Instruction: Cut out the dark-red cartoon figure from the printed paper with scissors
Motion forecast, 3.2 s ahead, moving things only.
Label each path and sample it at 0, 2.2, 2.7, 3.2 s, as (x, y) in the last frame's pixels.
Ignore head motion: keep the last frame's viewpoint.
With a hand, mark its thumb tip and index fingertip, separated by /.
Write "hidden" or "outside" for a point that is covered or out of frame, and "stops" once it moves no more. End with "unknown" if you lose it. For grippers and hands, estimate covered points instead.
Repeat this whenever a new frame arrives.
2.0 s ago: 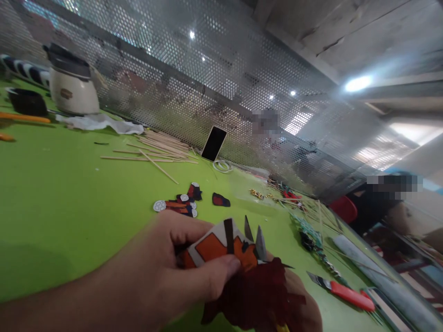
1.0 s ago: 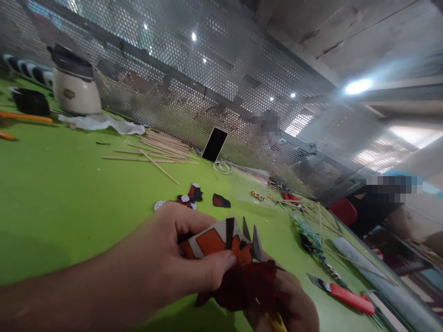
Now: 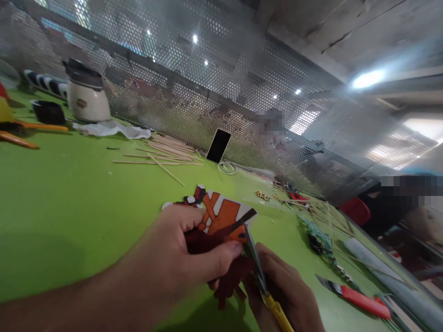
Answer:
dark-red and orange paper cartoon figure: (223, 239) (233, 246) (224, 244) (223, 243)
yellow-handled scissors: (260, 275) (267, 281) (265, 282) (263, 282)
left hand: (267, 217)/(258, 242) (259, 263)/(244, 277) (241, 264)/(228, 283) (240, 266)/(220, 285)
right hand: (244, 287)/(238, 268) (245, 292)/(242, 276) (251, 288)/(241, 274) (252, 289)/(241, 288)

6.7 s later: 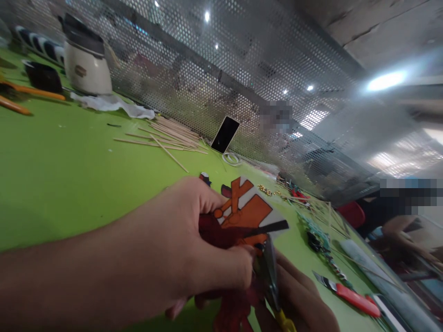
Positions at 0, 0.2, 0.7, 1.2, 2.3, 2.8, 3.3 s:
dark-red and orange paper cartoon figure: (235, 239) (234, 240) (234, 240) (237, 246) (236, 248) (234, 246) (239, 245)
left hand: (253, 272)/(223, 271) (249, 273)/(221, 273) (249, 262)/(218, 269) (238, 279)/(232, 282) (246, 278)/(234, 295) (251, 253)/(247, 266) (265, 268)/(246, 272)
right hand: (251, 288)/(244, 264) (253, 289)/(242, 270) (253, 286)/(241, 271) (242, 306)/(233, 270) (238, 301)/(239, 290) (245, 303)/(239, 286) (247, 299)/(247, 260)

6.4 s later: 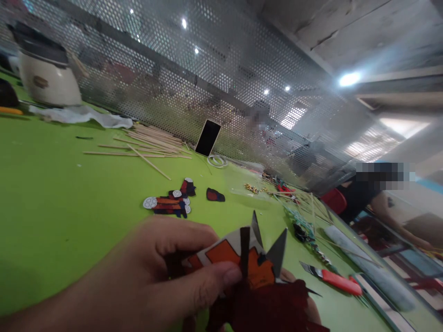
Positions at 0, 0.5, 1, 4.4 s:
dark-red and orange paper cartoon figure: (251, 289) (250, 287) (240, 273) (214, 254)
left hand: (244, 269)/(236, 296) (244, 270)/(233, 295) (254, 278)/(246, 266) (234, 278)/(219, 295)

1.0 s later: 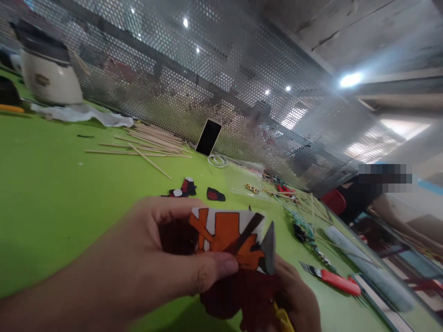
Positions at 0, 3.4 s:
dark-red and orange paper cartoon figure: (240, 271) (214, 252)
left hand: (254, 275)/(246, 264) (234, 276)/(220, 292)

